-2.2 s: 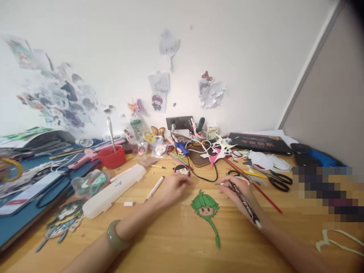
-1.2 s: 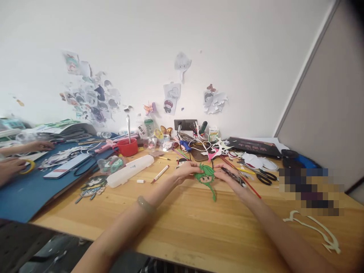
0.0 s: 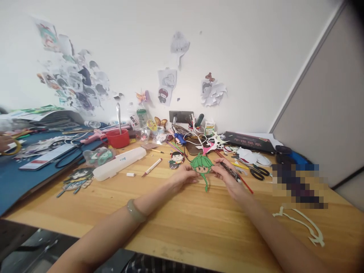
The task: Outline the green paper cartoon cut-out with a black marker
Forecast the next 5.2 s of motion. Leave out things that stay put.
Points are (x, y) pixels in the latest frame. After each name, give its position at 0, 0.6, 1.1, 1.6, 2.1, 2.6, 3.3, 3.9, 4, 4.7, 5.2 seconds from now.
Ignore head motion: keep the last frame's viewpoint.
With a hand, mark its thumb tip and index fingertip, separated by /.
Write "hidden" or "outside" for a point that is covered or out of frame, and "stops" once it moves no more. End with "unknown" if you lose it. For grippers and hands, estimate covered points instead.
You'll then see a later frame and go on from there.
green-haired paper cartoon cut-out: (202, 168) (193, 184) (193, 184) (192, 182) (197, 175) stops
black marker pen: (230, 171) (220, 177) (230, 170) (230, 176) stops
left hand: (201, 169)/(203, 169) (190, 161)/(190, 161) (192, 206)/(194, 208) (198, 208)/(202, 196) (197, 190)/(200, 190) stops
right hand: (214, 166)/(215, 163) (205, 173)/(208, 173) (207, 168)/(206, 175) (205, 180)/(211, 179) stops

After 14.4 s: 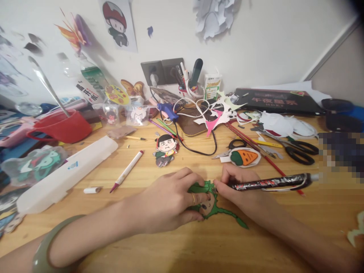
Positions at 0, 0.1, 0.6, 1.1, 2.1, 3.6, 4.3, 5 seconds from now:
left hand: (205, 218)/(212, 202) (204, 218)/(212, 202) (204, 217)/(211, 202) (204, 217)/(211, 202) (204, 217)/(211, 202) (197, 198)/(209, 197) stops

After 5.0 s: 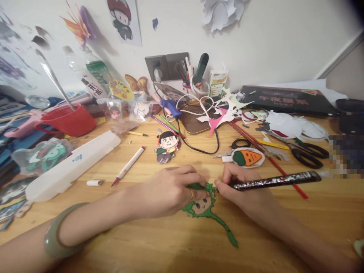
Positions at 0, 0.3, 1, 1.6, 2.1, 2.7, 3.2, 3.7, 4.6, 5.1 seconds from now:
black marker pen: (274, 181) (272, 183) (274, 182) (280, 174) (276, 184) (272, 187) (272, 186) (273, 187) (284, 187) (268, 173)
left hand: (197, 196)/(207, 196) (196, 197)/(207, 197) (199, 196)/(210, 193) (194, 195)/(211, 195) (192, 192)/(205, 199) (191, 191)/(203, 198) (193, 192)/(202, 198) (193, 192)/(203, 198) (194, 193)/(204, 198) (194, 186)/(206, 191)
right hand: (218, 180)/(231, 189) (219, 182)/(231, 191) (218, 183)/(231, 191) (222, 172)/(238, 183) (218, 187)/(230, 194) (215, 188)/(228, 195) (215, 188)/(229, 196) (215, 189)/(228, 196) (219, 182)/(230, 186) (217, 181)/(231, 188)

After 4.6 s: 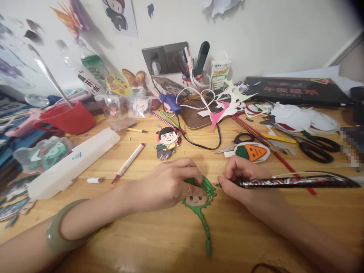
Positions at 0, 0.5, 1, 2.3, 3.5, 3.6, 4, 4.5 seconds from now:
green-haired paper cartoon cut-out: (197, 198) (197, 199) (195, 201) (203, 178) (204, 129) (196, 123) (192, 110) (213, 145)
black marker pen: (293, 183) (275, 168) (293, 182) (278, 193) (310, 182) (303, 180) (274, 197) (290, 171)
left hand: (195, 190)/(206, 194) (195, 182)/(208, 187) (169, 188)/(178, 186) (192, 184)/(193, 160) (197, 133)/(201, 134) (189, 126)/(193, 126) (182, 116)/(186, 115) (205, 146)/(206, 144)
right hand: (221, 178)/(233, 183) (219, 177)/(234, 184) (222, 176)/(235, 182) (227, 177)/(229, 147) (259, 157)/(254, 143) (256, 159)/(251, 145) (230, 177)/(227, 164) (250, 155)/(243, 143)

